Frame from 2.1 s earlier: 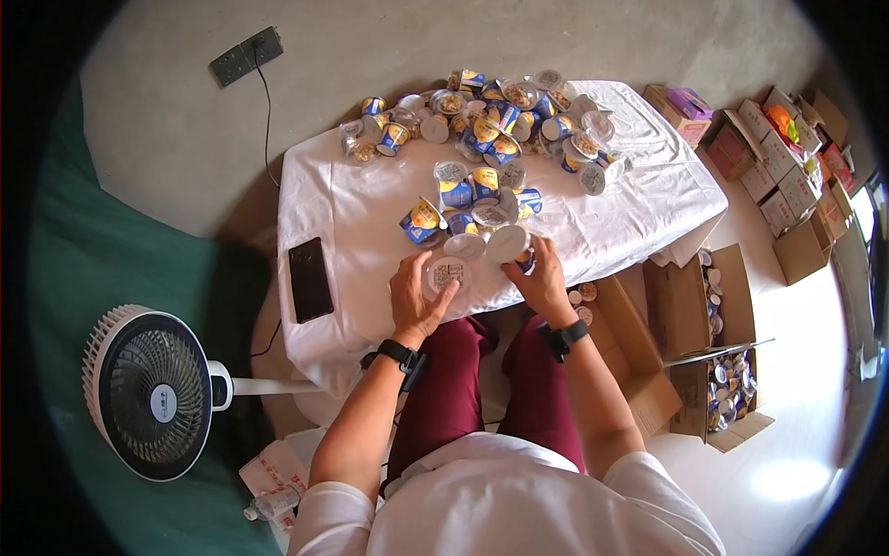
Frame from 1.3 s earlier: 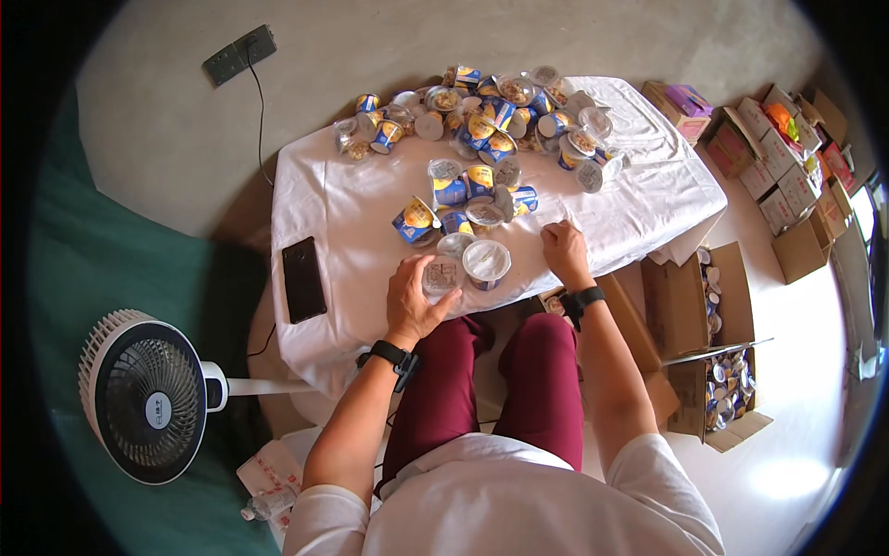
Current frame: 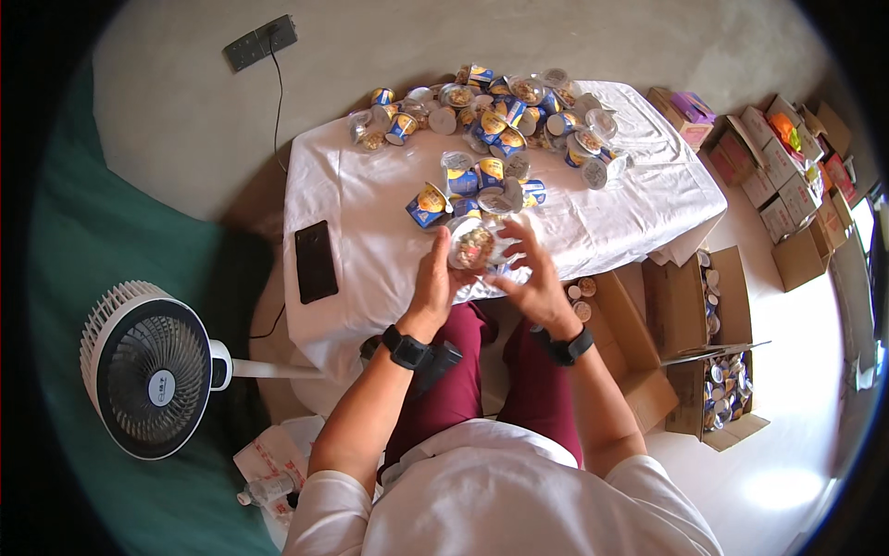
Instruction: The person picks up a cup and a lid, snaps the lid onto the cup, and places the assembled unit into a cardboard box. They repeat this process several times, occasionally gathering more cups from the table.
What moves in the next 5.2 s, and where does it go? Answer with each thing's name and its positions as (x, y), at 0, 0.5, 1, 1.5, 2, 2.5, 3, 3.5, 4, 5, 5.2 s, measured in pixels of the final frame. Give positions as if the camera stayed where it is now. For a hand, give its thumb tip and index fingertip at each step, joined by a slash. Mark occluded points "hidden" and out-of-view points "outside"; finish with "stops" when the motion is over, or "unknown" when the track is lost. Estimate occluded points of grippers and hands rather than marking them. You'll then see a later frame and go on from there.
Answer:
blue and yellow yogurt cup: (497, 264) (494, 250) (494, 265) (494, 267) (493, 268) (496, 295) (506, 311) (512, 317) (512, 325) stops
clear lid with cereal: (472, 246) (521, 226) (498, 246) (496, 247) (496, 249) (499, 287) (511, 307) (516, 314) (516, 322) (519, 318) (524, 306)
left hand: (440, 226)/(473, 231) (465, 232)/(476, 245) (477, 232)/(486, 237) (474, 232)/(482, 235) (472, 234)/(488, 241) (470, 257)/(504, 267) (477, 276)/(506, 274) (493, 269)/(517, 282) (498, 274)/(518, 292) (489, 286)/(507, 298) (492, 285)/(518, 308)
right hand: (489, 271)/(505, 222) (519, 240)/(532, 214) (506, 258)/(512, 231) (513, 254)/(511, 233) (515, 256)/(507, 239) (524, 294)/(523, 270) (544, 288)/(534, 282) (538, 288)/(525, 291) (537, 288)/(526, 296) (541, 282)/(519, 311) (552, 285)/(524, 302)

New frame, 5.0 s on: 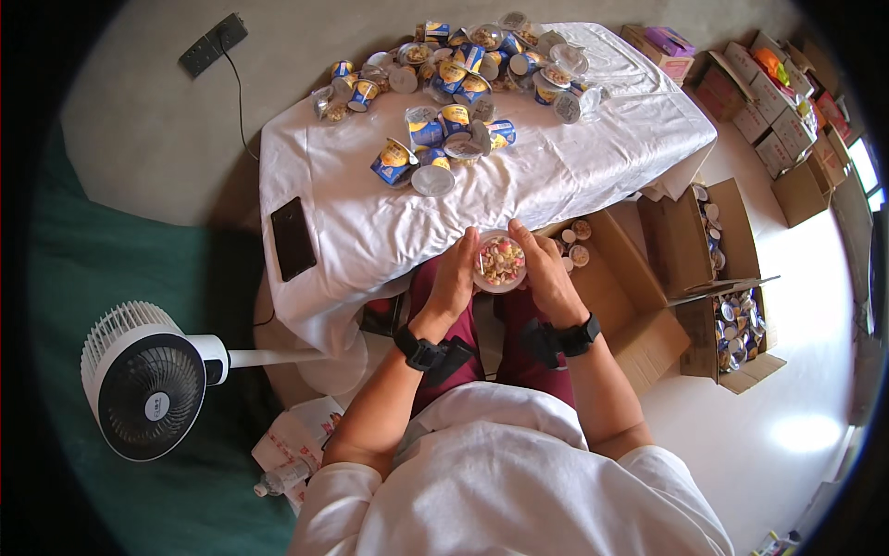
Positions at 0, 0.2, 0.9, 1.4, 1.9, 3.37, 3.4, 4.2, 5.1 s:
blue and yellow yogurt cup: (497, 272) (499, 271) (491, 272) (488, 266) (496, 267) (496, 276) (499, 274) (621, 236) (583, 261)
clear lid with cereal: (499, 261) (503, 249) (495, 256) (514, 262) (521, 266) (524, 283) (528, 280) (612, 228) hidden
left hand: (460, 232)/(485, 243) (465, 231)/(498, 252) (457, 228)/(496, 233) (472, 242)/(487, 241) (483, 244)/(497, 256) (496, 257)/(504, 260) (500, 257)/(507, 260) (594, 244)/(604, 212) (544, 203)/(537, 177)
right hand: (516, 220)/(499, 254) (529, 222)/(504, 245) (519, 233)/(499, 255) (490, 279)/(510, 235) (497, 281)/(514, 237) (507, 298)/(520, 261) (510, 296)/(521, 262) (635, 236)/(627, 223) (587, 257)/(585, 265)

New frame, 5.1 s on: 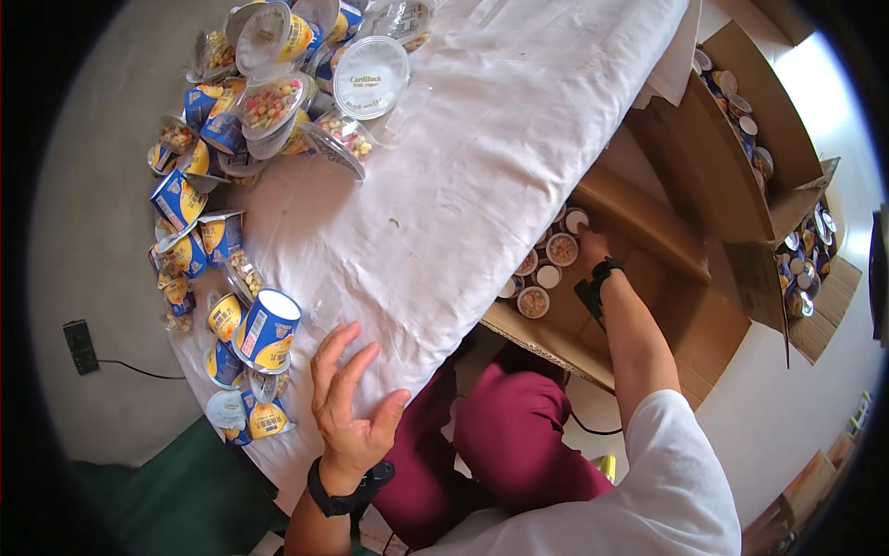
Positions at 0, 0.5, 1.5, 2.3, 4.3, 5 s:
blue and yellow yogurt cup: (267, 417) (267, 417) (272, 422) (290, 420) (300, 421) (305, 425)
clear lid with cereal: (267, 381) (267, 381) (267, 381) (267, 381) (273, 419) (275, 424)
left hand: (406, 385)/(371, 342) (405, 367)/(378, 340) (299, 416)/(284, 406) (283, 417)/(286, 404) (273, 419)/(279, 387) (264, 419)/(277, 376)
right hand: (578, 218)/(581, 223) (596, 216)/(591, 216) (277, 409)/(262, 392) (359, 271)/(350, 254) (286, 388)/(288, 396) (294, 441)/(276, 388)

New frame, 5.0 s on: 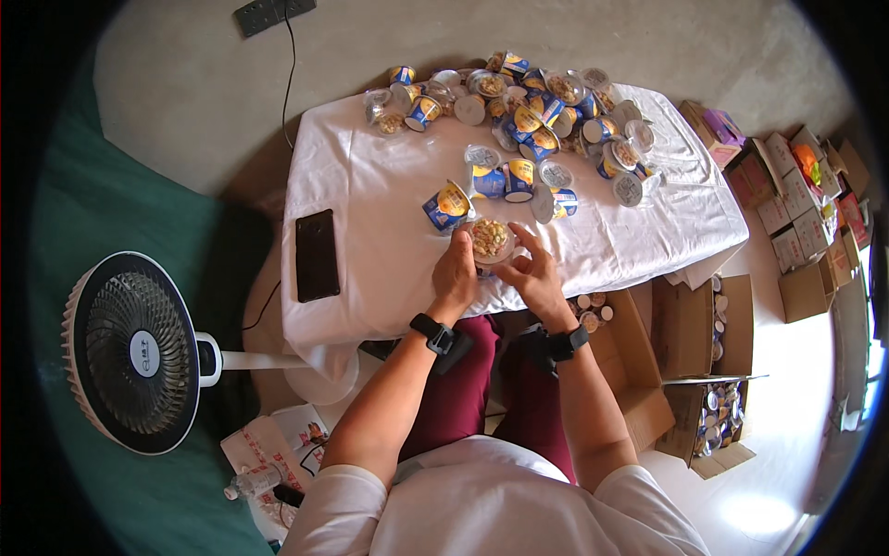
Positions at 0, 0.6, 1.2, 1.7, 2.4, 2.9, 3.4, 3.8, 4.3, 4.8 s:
blue and yellow yogurt cup: (485, 261) (490, 263) (489, 264) (487, 266) (496, 263) (494, 264) (503, 286) (518, 339) (513, 349) (520, 351)
clear lid with cereal: (488, 239) (490, 241) (491, 243) (490, 245) (500, 246) (498, 247) (505, 304) (519, 360) (519, 353) (526, 352)
left hand: (462, 231)/(476, 224) (464, 234)/(475, 223) (465, 237)/(476, 225) (464, 235)/(475, 225) (472, 241)/(479, 225) (471, 237)/(483, 227) (495, 268)/(502, 260) (517, 318)/(520, 314) (495, 305)/(518, 319) (503, 312)/(512, 311)
right hand: (498, 258)/(510, 226) (505, 257)/(510, 233) (509, 256)/(509, 231) (497, 264)/(509, 229) (520, 252)/(518, 232) (516, 258)/(514, 235) (531, 297)/(520, 263) (533, 320)/(522, 311) (550, 327)/(529, 329) (558, 329)/(530, 340)

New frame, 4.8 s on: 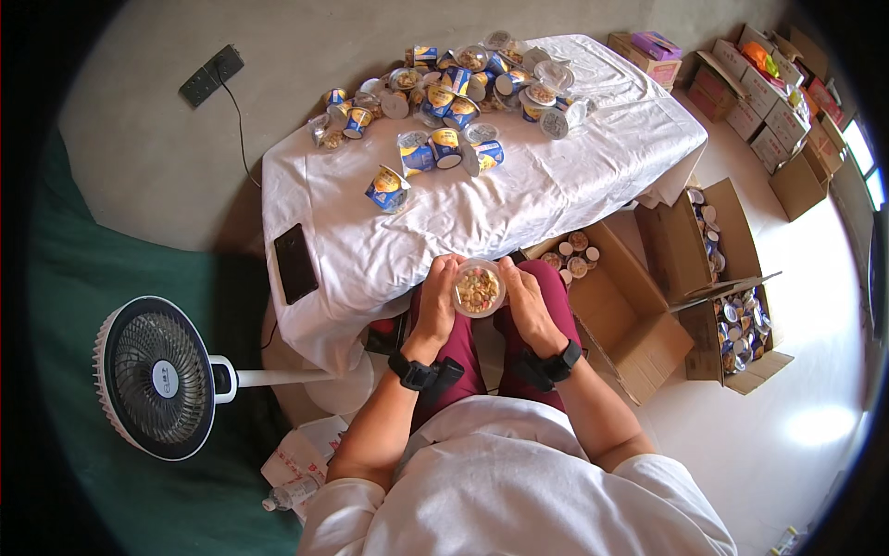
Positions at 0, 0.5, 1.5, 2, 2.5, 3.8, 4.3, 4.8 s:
clear lid with cereal: (478, 288) (474, 281) (477, 272) (488, 278) (478, 274) (508, 285) (517, 291) (511, 294)
left hand: (449, 259)/(463, 259) (445, 254)/(464, 254) (449, 254)/(481, 257) (454, 257)/(485, 257) (443, 256)/(479, 256) (474, 274)/(481, 266) (485, 281)/(487, 267) (481, 278)/(485, 273)
right hand: (503, 258)/(487, 280) (506, 252)/(483, 270) (510, 265)/(492, 267) (520, 270)/(504, 266) (504, 279)/(494, 261) (492, 305)/(500, 268) (495, 306)/(506, 267) (486, 316)/(501, 269)

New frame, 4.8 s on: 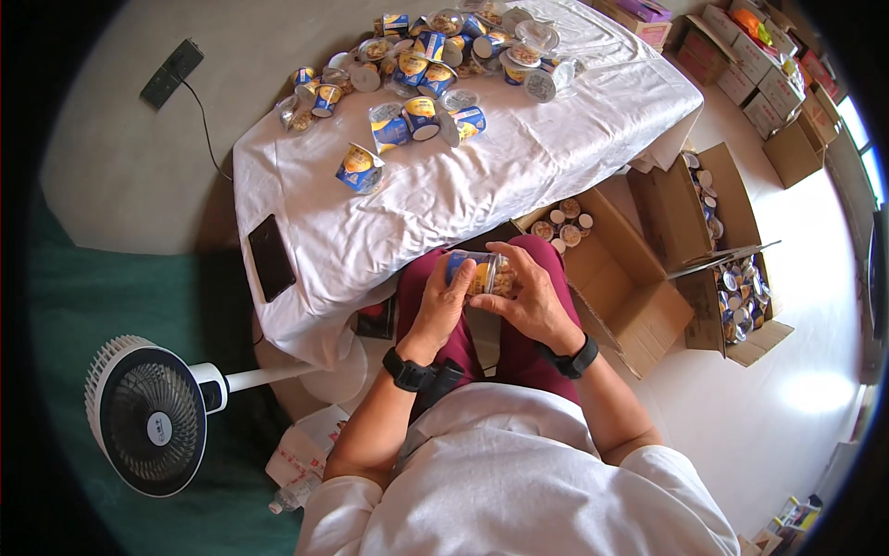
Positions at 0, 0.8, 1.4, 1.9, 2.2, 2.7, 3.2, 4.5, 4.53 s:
blue and yellow yogurt cup: (469, 272) (469, 277) (469, 275) (471, 278) (471, 282) (477, 283) (473, 285) (532, 251) (536, 252)
clear lid with cereal: (501, 275) (500, 277) (501, 277) (500, 280) (504, 280) (508, 285) (506, 288) (523, 233) (527, 233)
left hand: (467, 259)/(472, 252) (458, 259)/(473, 257) (479, 266)/(474, 258) (461, 259)/(479, 265) (474, 269)/(477, 258) (478, 270)/(481, 264) (475, 272)/(483, 268) (521, 248)/(516, 228) (524, 245)/(518, 224)
right hand: (474, 301)/(489, 248) (479, 304)/(489, 251) (481, 283)/(489, 261) (480, 304)/(489, 247) (484, 298)/(494, 247) (487, 304)/(499, 249) (489, 316)/(492, 255) (541, 255)/(544, 227) (544, 256)/(547, 227)

